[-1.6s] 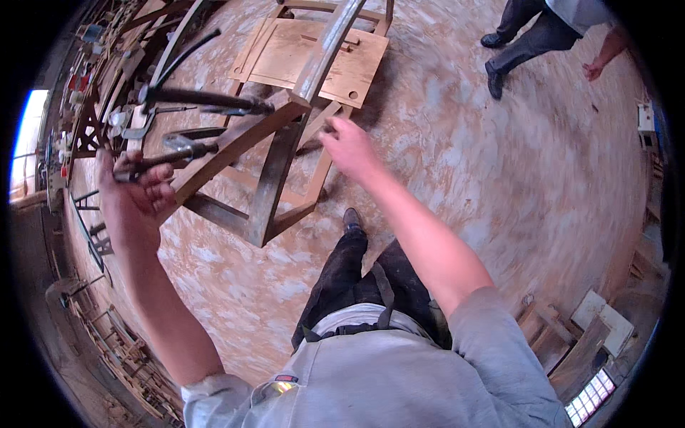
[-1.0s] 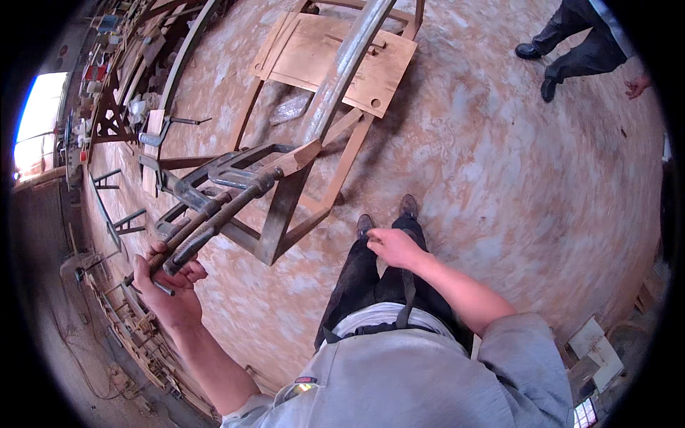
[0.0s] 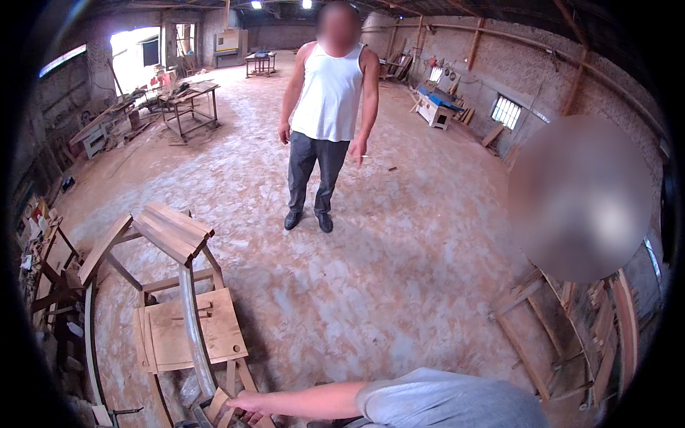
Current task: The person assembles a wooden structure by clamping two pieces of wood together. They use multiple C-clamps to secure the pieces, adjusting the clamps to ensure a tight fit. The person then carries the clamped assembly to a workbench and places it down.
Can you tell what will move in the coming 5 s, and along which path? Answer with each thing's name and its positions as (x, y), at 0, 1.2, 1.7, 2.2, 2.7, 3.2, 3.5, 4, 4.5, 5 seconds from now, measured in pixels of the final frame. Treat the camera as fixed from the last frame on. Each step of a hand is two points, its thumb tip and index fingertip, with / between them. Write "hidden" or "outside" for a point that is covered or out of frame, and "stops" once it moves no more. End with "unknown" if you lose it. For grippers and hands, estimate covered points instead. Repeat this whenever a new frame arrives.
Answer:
curved wooden board with three C-clamps: (212, 412) outside outside outside outside outside stops
right hand: (226, 406)/(226, 413) (247, 410)/(244, 412) (265, 398)/(264, 401) outside outside (304, 392)/(293, 381) (368, 414)/(366, 409) outside outside outside

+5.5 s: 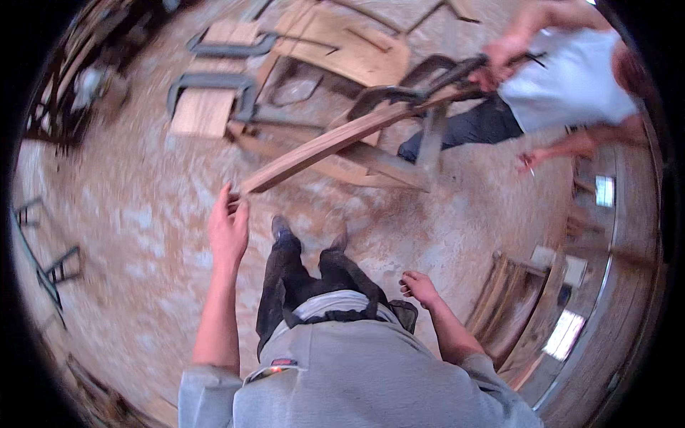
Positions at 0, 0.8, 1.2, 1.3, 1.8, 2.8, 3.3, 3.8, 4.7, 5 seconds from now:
curved wooden board with three C-clamps: (359, 131) (364, 110) (350, 111) (353, 115) (338, 143) (348, 133) (340, 146) (336, 137) (360, 123) (360, 123)
left hand: (245, 206)/(233, 185) (251, 168)/(243, 153) (245, 170)/(242, 155) (242, 174)/(243, 160) (258, 199)/(256, 184) (260, 165)/(262, 162) (268, 183)/(261, 176) (267, 179)/(259, 171) (166, 168)/(177, 158) (153, 150)/(157, 139)
right hand: (404, 277)/(402, 276) (398, 328)/(394, 329) (392, 322)/(388, 322) (383, 310)/(377, 309) (331, 180)/(316, 181) (255, 223)/(248, 214) (289, 212)/(281, 200) (367, 255)/(356, 201) (181, 299)/(178, 294) (195, 295)/(194, 289)

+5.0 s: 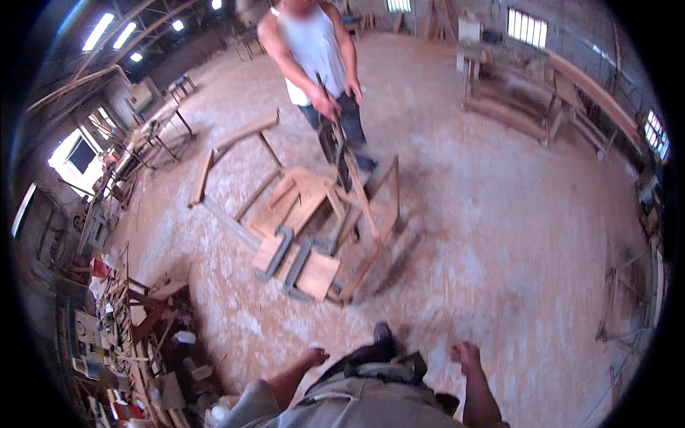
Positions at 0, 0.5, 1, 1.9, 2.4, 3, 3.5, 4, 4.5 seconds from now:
curved wooden board with three C-clamps: (351, 171) (351, 171) (351, 171) (352, 176) (355, 172) (349, 153) stops
left hand: (330, 357)/(322, 355) (338, 363)/(335, 357) (357, 314)/(355, 311) (358, 245)/(359, 244) (357, 236)/(356, 239) (364, 230)/(355, 239) (373, 242)/(361, 246) stops
right hand: (460, 342)/(456, 345) (466, 396)/(465, 401) (471, 378)/(467, 381) (498, 311)/(495, 317) (512, 250)/(511, 257) (418, 204)/(417, 210) (419, 204)/(420, 211) (452, 186)/(452, 193) (444, 189)/(445, 195)

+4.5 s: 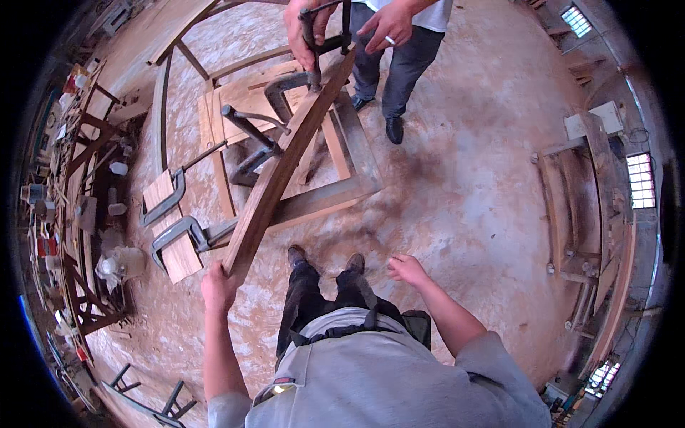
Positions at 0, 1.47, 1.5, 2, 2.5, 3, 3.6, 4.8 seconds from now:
curved wooden board with three C-clamps: (289, 148) (265, 192) (265, 194) (261, 213) (261, 213) (264, 206) stops
left hand: (234, 275)/(225, 269) (228, 297)/(219, 283) (229, 297)/(220, 282) (210, 318)/(213, 300) (189, 278)/(197, 259) (255, 172)/(265, 155) (260, 163)/(270, 154) (258, 164)/(266, 155)
right hand: (390, 260)/(388, 261) (404, 271)/(402, 272) (402, 276)/(400, 277) (323, 355)/(321, 355) (265, 372)/(262, 369) (230, 358)/(227, 354) (211, 345)/(211, 340) (213, 344)/(211, 339)

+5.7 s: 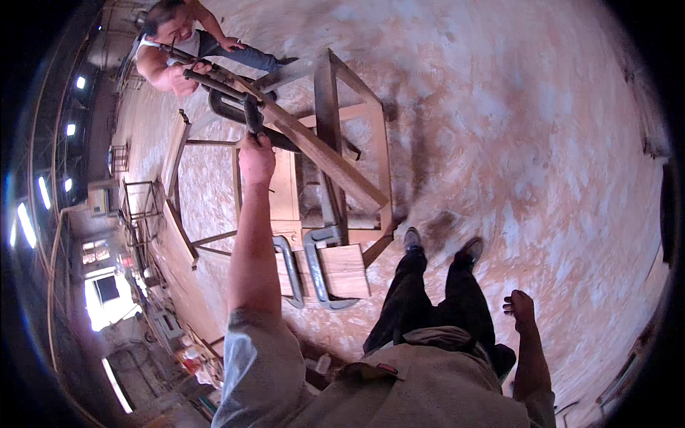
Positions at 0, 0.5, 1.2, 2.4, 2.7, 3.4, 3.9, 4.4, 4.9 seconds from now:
curved wooden board with three C-clamps: (289, 128) (286, 125) (283, 116) (280, 133) (298, 146) (292, 164) (280, 144) (290, 106) (282, 84)
left hand: (260, 135)/(259, 139) (261, 136)/(256, 137) (270, 145)/(260, 143) (339, 180)/(325, 187) (372, 209)/(360, 222) (388, 235)/(379, 251) (405, 218)/(393, 235) (397, 212)/(399, 218) (392, 194)/(391, 192)
right hand: (515, 291)/(510, 292) (570, 229)/(566, 230) (548, 92)/(547, 100) outside/(410, 6) (376, 4)/(381, 11) (186, 42)/(180, 50) (193, 135)/(195, 133) (192, 101)/(204, 93) (201, 57)/(212, 57)

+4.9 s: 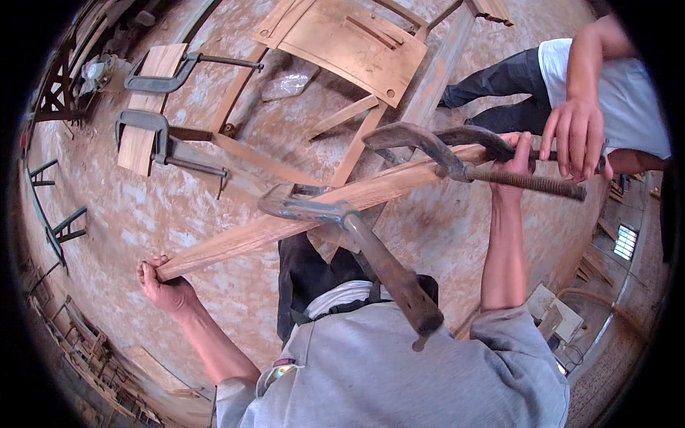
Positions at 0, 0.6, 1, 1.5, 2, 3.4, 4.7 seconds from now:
curved wooden board with three C-clamps: (332, 205) (341, 226) (342, 225) (337, 222) (347, 214) (332, 220) (351, 186)
left hand: (146, 265)/(148, 264) (178, 275)/(171, 262) (188, 269)/(179, 253) (168, 252)/(175, 246) (162, 254)/(174, 245) (165, 254)/(179, 244) (157, 236)/(170, 229)
right hand: (522, 134)/(505, 142) (517, 199)/(503, 193) (515, 204)/(503, 195) (510, 183)/(496, 178) (507, 177)/(493, 177) (512, 174)/(500, 168) (508, 139)/(500, 138)

